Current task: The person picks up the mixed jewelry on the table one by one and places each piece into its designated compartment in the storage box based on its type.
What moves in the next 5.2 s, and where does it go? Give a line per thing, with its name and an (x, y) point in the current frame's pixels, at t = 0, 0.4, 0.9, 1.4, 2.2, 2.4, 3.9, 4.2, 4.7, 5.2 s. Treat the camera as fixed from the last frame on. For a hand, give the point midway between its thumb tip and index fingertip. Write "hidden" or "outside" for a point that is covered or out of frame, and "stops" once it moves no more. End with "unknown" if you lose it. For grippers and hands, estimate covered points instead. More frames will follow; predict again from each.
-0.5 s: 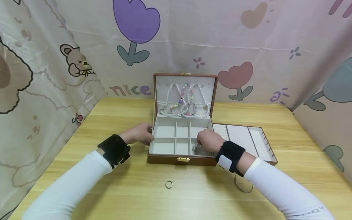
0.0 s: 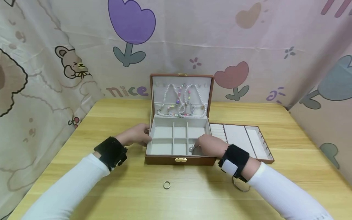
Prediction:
gold-toned bangle: (241, 182) (241, 182) (241, 182) (242, 179) (231, 155) (223, 146) (198, 134) stops
right hand: (196, 151) (211, 150) (232, 168) (239, 173) (226, 149) (221, 140) (195, 129) (196, 134) (199, 129) (251, 133)

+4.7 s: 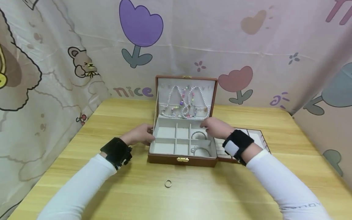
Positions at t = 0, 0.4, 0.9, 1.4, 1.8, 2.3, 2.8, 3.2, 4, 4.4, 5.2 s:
small ring: (168, 183) (168, 183) (168, 183) (168, 183) (178, 185) (201, 167) (222, 152) stops
left hand: (152, 135) (152, 135) (150, 131) (163, 183) (172, 188) (215, 174) (221, 151) (220, 151) (219, 151) (219, 152) (212, 137)
right hand: (202, 130) (253, 136) (268, 147) unknown

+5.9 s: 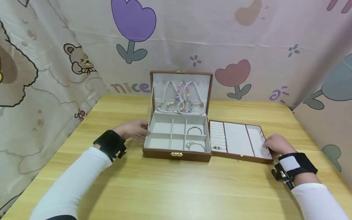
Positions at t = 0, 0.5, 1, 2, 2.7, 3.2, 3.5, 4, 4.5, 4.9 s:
small ring: (217, 147) (222, 130) (179, 136) (155, 142) (153, 140) (154, 143) (153, 144) stops
jewelry box insert tray: (239, 141) (247, 126) (204, 128) (173, 132) (168, 131) (167, 133) (167, 133) (163, 142) stops
left hand: (147, 131) (147, 131) (148, 132) (143, 133) (141, 135) (142, 136) (142, 136) (145, 79) (144, 79) (140, 82)
right hand: (264, 149) (273, 138) (234, 135) (206, 137) (203, 137) (204, 138) (202, 138) (209, 81) (210, 78) (208, 83)

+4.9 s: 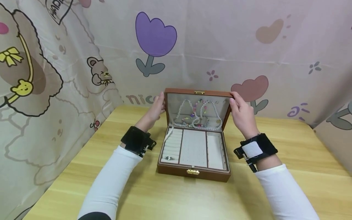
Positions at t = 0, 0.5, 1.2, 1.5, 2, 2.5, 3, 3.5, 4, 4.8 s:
brown jewelry box lid: (198, 110) (198, 112) (197, 118) (197, 122) (196, 129) (195, 134) (195, 139) (194, 141) stops
left hand: (159, 93) (160, 100) (157, 113) (155, 111) (157, 121) (156, 132) (155, 142) (155, 147) (157, 150) (158, 154)
right hand: (229, 95) (231, 101) (232, 116) (232, 125) (234, 132) (230, 146) (228, 157) (227, 163) (226, 166) (221, 165)

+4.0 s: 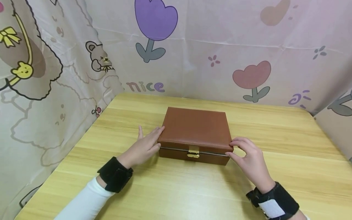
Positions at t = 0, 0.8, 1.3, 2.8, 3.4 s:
left hand: (159, 136) (160, 140) (188, 143) unknown
right hand: (227, 151) (222, 149) (194, 148) (198, 150) (214, 149)

